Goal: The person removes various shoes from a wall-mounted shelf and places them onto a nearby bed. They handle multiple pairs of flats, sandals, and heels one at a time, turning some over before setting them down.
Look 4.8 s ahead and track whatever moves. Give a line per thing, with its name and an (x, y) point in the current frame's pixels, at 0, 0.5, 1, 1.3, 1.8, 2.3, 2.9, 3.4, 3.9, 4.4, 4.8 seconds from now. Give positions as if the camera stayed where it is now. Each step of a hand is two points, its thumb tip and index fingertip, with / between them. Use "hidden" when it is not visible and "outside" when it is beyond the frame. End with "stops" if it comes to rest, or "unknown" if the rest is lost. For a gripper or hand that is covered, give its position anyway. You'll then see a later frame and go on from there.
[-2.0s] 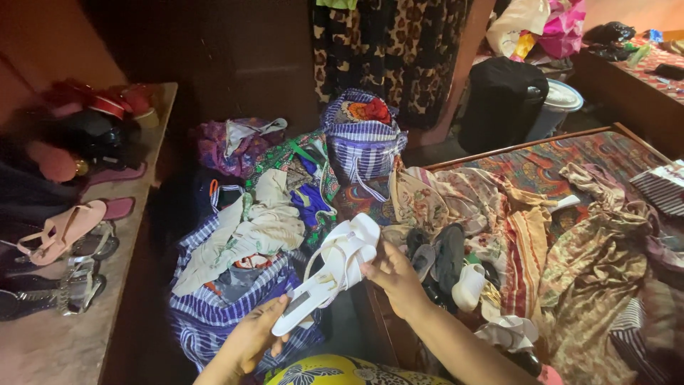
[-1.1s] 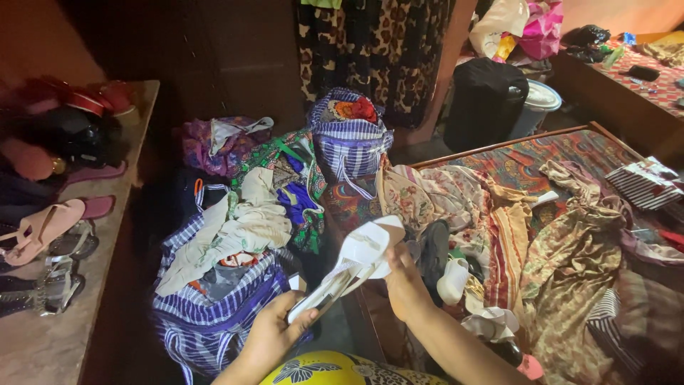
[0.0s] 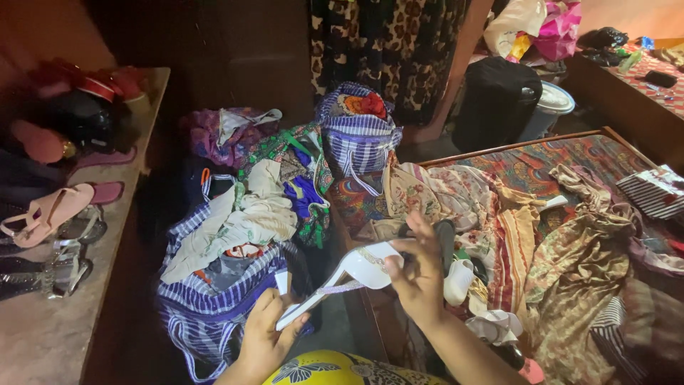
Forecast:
white heeled sandal: (337, 279) (335, 277) (334, 276) (333, 277) (332, 279) (335, 279) (340, 283) (340, 285) (340, 285) (346, 282) (350, 272)
left hand: (304, 317)/(298, 304) (301, 316)/(296, 299) (299, 316)/(293, 301) (298, 317)/(292, 303) (297, 318)/(292, 304) (300, 317)/(294, 308) (303, 319)/(297, 309) (303, 321)/(296, 311) (305, 319)/(299, 309) (305, 313)/(303, 306) (297, 287)/(307, 305)
right hand: (391, 258)/(403, 231) (380, 263)/(384, 255) (376, 271)/(376, 258) (379, 269)/(378, 260) (385, 267)/(375, 265) (392, 265)/(388, 236) (382, 268)/(394, 229) (382, 271)/(395, 227) (392, 274)/(400, 226) (415, 259)/(410, 223) (421, 261)/(409, 227)

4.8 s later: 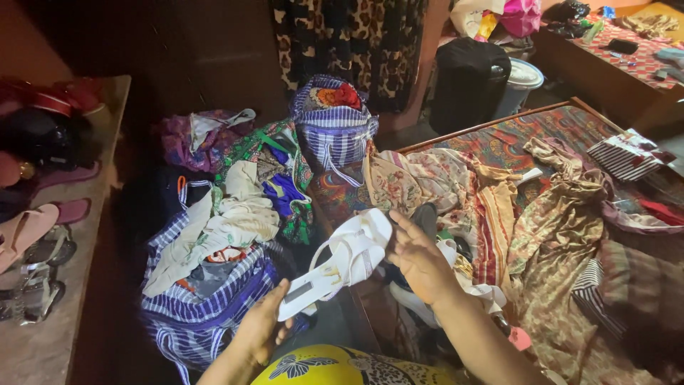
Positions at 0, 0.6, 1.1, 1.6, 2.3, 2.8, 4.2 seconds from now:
white heeled sandal: (336, 264) (351, 264) (360, 266) (406, 287) (435, 272) (443, 271) hidden
left hand: (285, 284)/(296, 301) (303, 277)/(318, 303) (343, 292)/(344, 306) (388, 308)/(395, 318) (428, 296)/(433, 303) (430, 305)/(436, 292) (172, 381)/(195, 357)
right hand: (403, 246)/(390, 214) (412, 254)/(401, 230) (382, 289)/(369, 285) (405, 316)/(400, 303) (426, 301)/(426, 285) (431, 300)/(427, 296) (275, 321)/(257, 321)

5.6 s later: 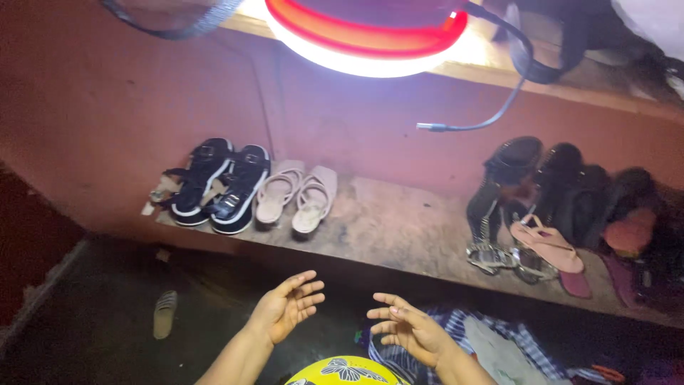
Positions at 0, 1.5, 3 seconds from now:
pale pink strappy sandal: (313, 200) (319, 207) (489, 360)
left hand: (300, 278)/(314, 274) (291, 226)/(295, 214) (465, 357)/(471, 345)
right hand: (393, 310)/(377, 298) (304, 234)/(306, 223) (522, 383)/(530, 356)

